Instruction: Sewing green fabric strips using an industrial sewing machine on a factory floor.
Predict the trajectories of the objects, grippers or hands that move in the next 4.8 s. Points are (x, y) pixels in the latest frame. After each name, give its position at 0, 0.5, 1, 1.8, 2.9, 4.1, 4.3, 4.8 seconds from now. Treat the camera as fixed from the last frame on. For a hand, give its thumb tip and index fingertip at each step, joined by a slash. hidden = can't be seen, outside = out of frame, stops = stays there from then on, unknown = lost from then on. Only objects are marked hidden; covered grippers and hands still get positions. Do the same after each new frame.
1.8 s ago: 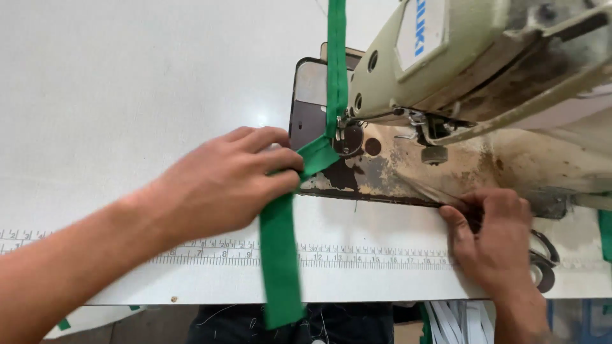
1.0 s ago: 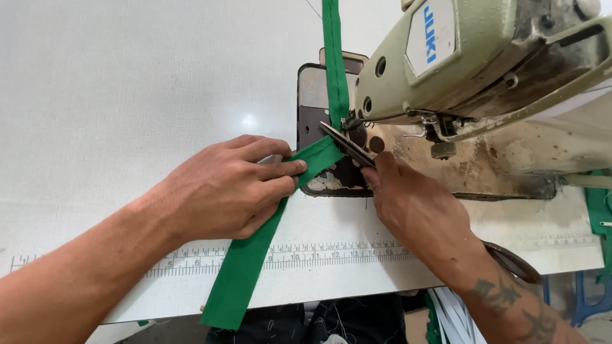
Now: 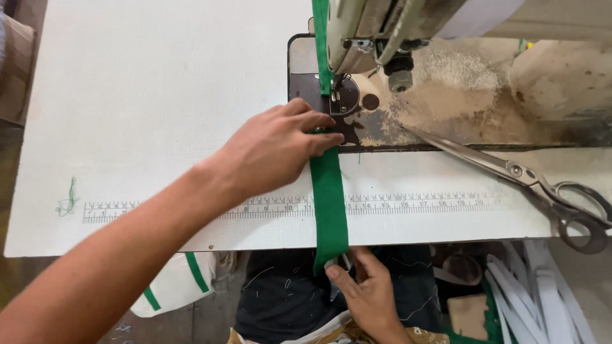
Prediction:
short green fabric strip: (329, 201) (338, 211) (336, 206) (342, 192) (342, 193) (337, 182) (339, 179) (337, 176)
left hand: (312, 144)/(344, 136) (330, 135)/(338, 137) (327, 151)/(344, 139) (326, 155)/(349, 131) (341, 186)/(342, 144) (333, 145)/(334, 110) (333, 142)/(339, 104) (337, 209)/(336, 174)
right hand: (330, 265)/(333, 243) (353, 279)/(370, 253) (349, 285)/(360, 250) (371, 237)/(376, 206) (345, 185)/(340, 133) (340, 152)/(336, 101) (345, 150)/(346, 110) (326, 246)/(360, 244)

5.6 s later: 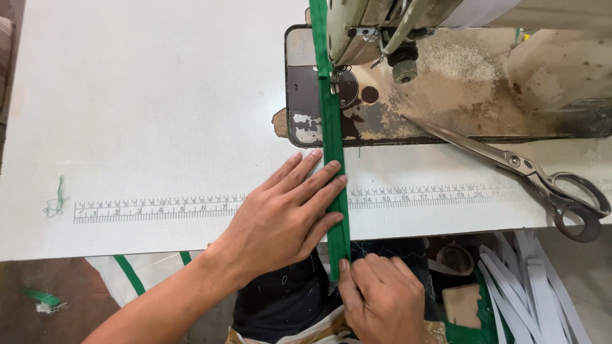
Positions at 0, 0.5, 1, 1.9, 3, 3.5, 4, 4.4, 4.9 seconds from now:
short green fabric strip: (335, 177) (336, 174) (337, 173) (329, 122) (333, 97) (332, 97) (332, 94) (331, 98) (332, 71)
left hand: (342, 219)/(346, 180) (337, 210)/(343, 175) (346, 216)/(342, 178) (326, 162)/(337, 135) (333, 216)/(342, 179) (324, 208)/(339, 184) (323, 206)/(337, 187) (328, 52)/(337, 27) (337, 12)/(325, 10)
right hand: (343, 262)/(360, 293) (343, 263)/(361, 296) (356, 216)/(371, 184) (333, 174)/(330, 119) (338, 270)/(340, 172) (337, 276)/(337, 178) (338, 275)/(338, 182) (329, 273)/(335, 184) (329, 222)/(333, 145)

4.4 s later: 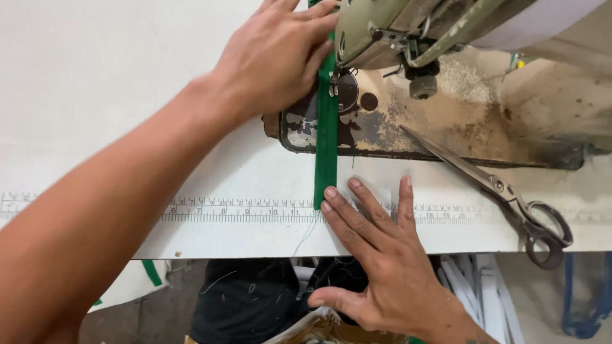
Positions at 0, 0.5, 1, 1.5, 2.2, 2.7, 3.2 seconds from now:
short green fabric strip: (327, 107) (328, 74) (329, 20) (328, 27) outside outside (147, 172)
left hand: (327, 53)/(340, 26) (338, 9)/(325, 4) outside outside (337, 8)/outside outside (208, 161)/(209, 144)
right hand: (307, 301)/(323, 204) (310, 243)/(323, 159) (308, 179)/(323, 109) (448, 232)/(486, 171) (563, 188)/(572, 158) unknown

